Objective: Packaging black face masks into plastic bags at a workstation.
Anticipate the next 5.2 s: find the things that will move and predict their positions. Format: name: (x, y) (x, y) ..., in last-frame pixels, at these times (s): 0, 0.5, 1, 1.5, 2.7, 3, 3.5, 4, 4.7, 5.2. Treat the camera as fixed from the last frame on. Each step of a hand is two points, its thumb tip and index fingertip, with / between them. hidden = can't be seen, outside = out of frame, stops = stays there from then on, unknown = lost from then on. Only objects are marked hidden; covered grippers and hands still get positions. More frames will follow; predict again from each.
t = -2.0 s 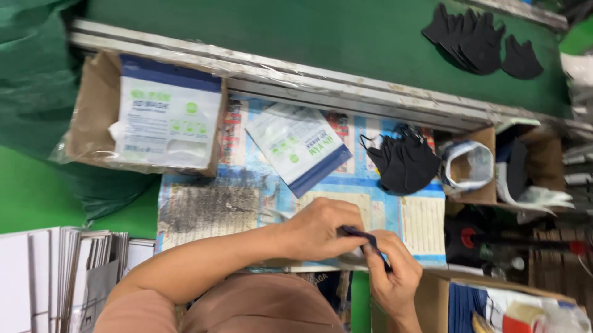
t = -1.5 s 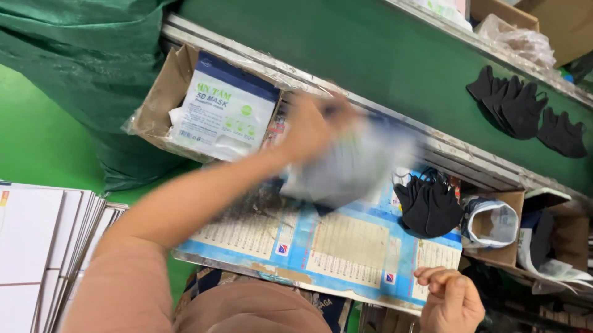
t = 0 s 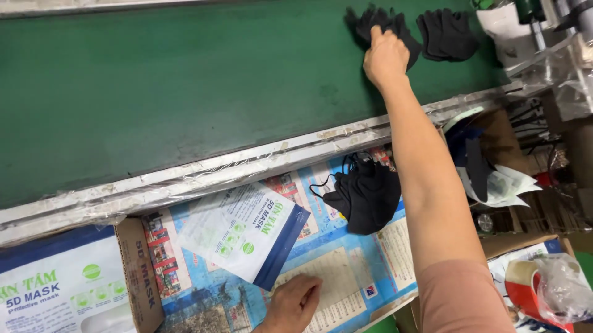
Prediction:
stack of black masks: (382, 33) (315, 287) outside outside outside outside (353, 276) (351, 293) (343, 300) outside
white and blue mask bag: (243, 231) (243, 231) (243, 231) (243, 231) (243, 231) (243, 231) (247, 232) (244, 221) (268, 229) (279, 268)
left hand: (316, 291)/(317, 282) (308, 279)/(292, 251) (313, 328)/(293, 274) (268, 331)/(289, 289) outside/(320, 324) outside (296, 284)/(292, 263) (292, 256)/(292, 252) (296, 284)/(297, 275) outside
right hand: (374, 49)/(380, 32) (338, 278)/(333, 266) (305, 326)/(311, 300) outside/(334, 297) (319, 327)/(312, 303) outside/(315, 311) (342, 263)/(332, 257) (326, 278)/(326, 262) (317, 288)/(315, 269) (331, 315)/(331, 295)

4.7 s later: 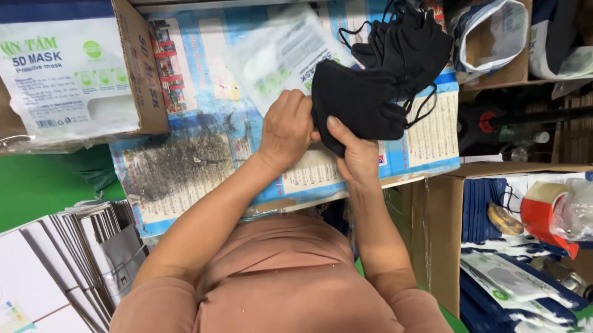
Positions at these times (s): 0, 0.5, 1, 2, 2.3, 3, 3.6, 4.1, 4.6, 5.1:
stack of black masks: (357, 105) (373, 139) hidden hidden hidden hidden hidden hidden hidden hidden
white and blue mask bag: (289, 67) (279, 86) (306, 156) (351, 173) (338, 185) hidden hidden hidden hidden hidden
stack of black masks: hidden hidden hidden hidden hidden outside outside outside outside (298, 145)
left hand: (309, 118)/(311, 106) (324, 148)/(325, 135) (342, 199)/(347, 178) (338, 163)/(333, 156) (341, 165)/(331, 156) unknown
right hand: (329, 125)/(331, 110) (338, 146)/(343, 129) (349, 178)/(345, 157) (356, 179)/(359, 175) (359, 183)/(364, 179) (398, 127)/(388, 134) outside outside outside (317, 178)/(334, 122)

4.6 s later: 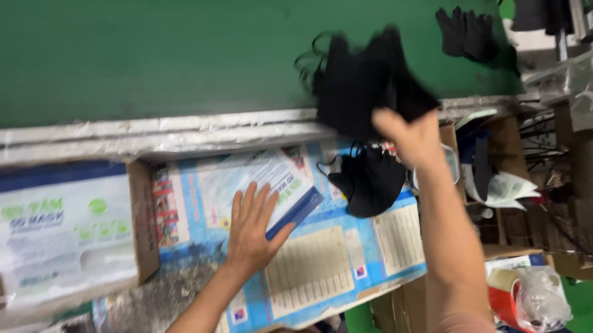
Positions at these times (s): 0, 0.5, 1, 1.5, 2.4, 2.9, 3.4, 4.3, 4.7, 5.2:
white and blue mask bag: (264, 190) (264, 190) (264, 190) (264, 190) (264, 190) (264, 190) (256, 194) (285, 234) (293, 284) outside
stack of black masks: (366, 85) (295, 302) outside outside outside outside (350, 258) (380, 298) hidden hidden
left hand: (290, 226)/(274, 195) (287, 295)/(280, 257) outside/(274, 300) outside/(281, 303) (290, 318)/(291, 302) outside/(304, 330) (276, 239)/(279, 230) (294, 261)/(290, 267) outside/(299, 318) outside/(358, 325)
right hand: (376, 117)/(392, 78) (306, 300)/(317, 246) outside/(311, 308) (296, 319)/(296, 285) (303, 311)/(301, 286) (306, 314)/(298, 274) (321, 252)/(320, 238) (307, 281)/(305, 268) (307, 311)/(309, 290) outside/(332, 316)

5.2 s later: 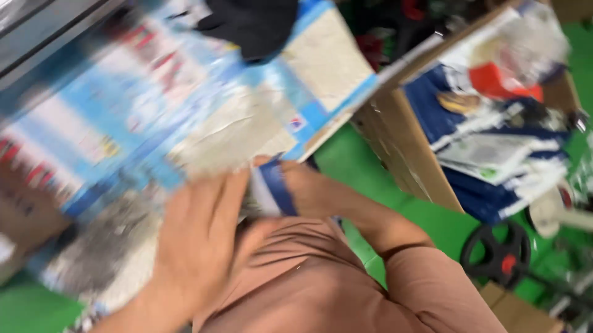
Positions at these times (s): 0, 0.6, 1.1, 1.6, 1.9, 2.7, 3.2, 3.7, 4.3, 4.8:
white and blue mask bag: (259, 192) (235, 201) (210, 194) (235, 209) (241, 197) hidden hidden hidden hidden hidden
bundle of empty mask bags: (491, 154) (491, 154) (491, 154) (491, 154) (491, 154) (491, 154) (491, 154) (489, 142) (507, 150) (334, 244)
left hand: (268, 217)/(247, 180) (232, 194)/(231, 184) (208, 181)/(199, 180) (239, 203)/(232, 195) (227, 187)/(216, 179) unknown
right hand: (251, 214)/(245, 184) (262, 177)/(261, 168) (263, 185)/(263, 180) (262, 193)/(261, 185) (292, 167)/(291, 154) unknown

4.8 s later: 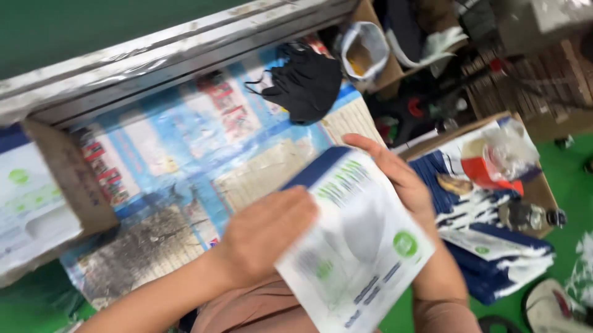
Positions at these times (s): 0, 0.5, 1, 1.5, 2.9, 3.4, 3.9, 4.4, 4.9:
stack of black masks: hidden hidden hidden hidden hidden hidden outside outside (185, 62)
bundle of empty mask bags: (352, 240) (200, 208) (210, 215) (245, 237) (176, 134) (185, 131) (171, 131) stops
thin yellow rubber band: hidden (210, 202) (236, 169) (287, 92) hidden hidden hidden hidden hidden
left hand: (299, 230)/(308, 209) (204, 211)/(196, 196) (215, 226)/(203, 188) (246, 232)/(252, 192) (167, 151)/(174, 163) (161, 157)/(150, 153) (154, 163)/(143, 156) (154, 167)/(144, 161) (161, 173)/(148, 156)
right hand: (372, 164)/(346, 137) (229, 205)/(221, 187) (272, 126)/(272, 129) (297, 90)/(301, 89) (388, 39)/(390, 37) (304, 43)/(303, 27) outside outside (227, 80)/(223, 46)

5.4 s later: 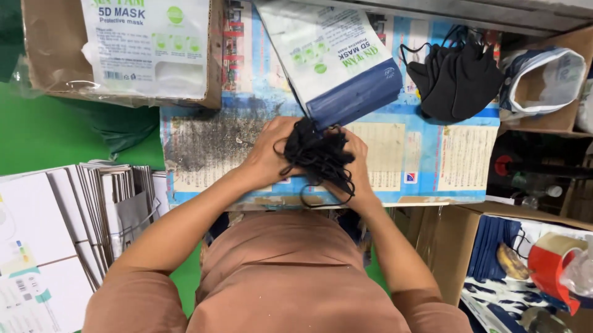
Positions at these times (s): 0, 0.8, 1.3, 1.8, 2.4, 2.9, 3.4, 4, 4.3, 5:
stack of black masks: (318, 154) (335, 158) (325, 212) (412, 138) (397, 139) (409, 116) (411, 153) hidden hidden hidden
white and blue mask bag: hidden hidden hidden (331, 66) (329, 68) (349, 59) (351, 89) (349, 167) (325, 205) (321, 209)
left hand: (311, 170)/(308, 121) (302, 191)/(312, 172) (313, 203)/(323, 188) (340, 124)/(347, 109) (338, 104)/(335, 102) (344, 113)/(347, 106) (367, 147)/(367, 144) (356, 218)/(366, 200) (360, 233)/(371, 182) (353, 187)/(372, 166)
right hand: (315, 176)/(335, 135) (331, 192)/(338, 170) (329, 193)/(332, 163) (372, 160)/(367, 147) (367, 148)/(372, 133) (367, 136)/(372, 118) (364, 157)/(362, 142) (373, 198)/(375, 165) (361, 205)/(351, 192) (349, 195)/(344, 185)

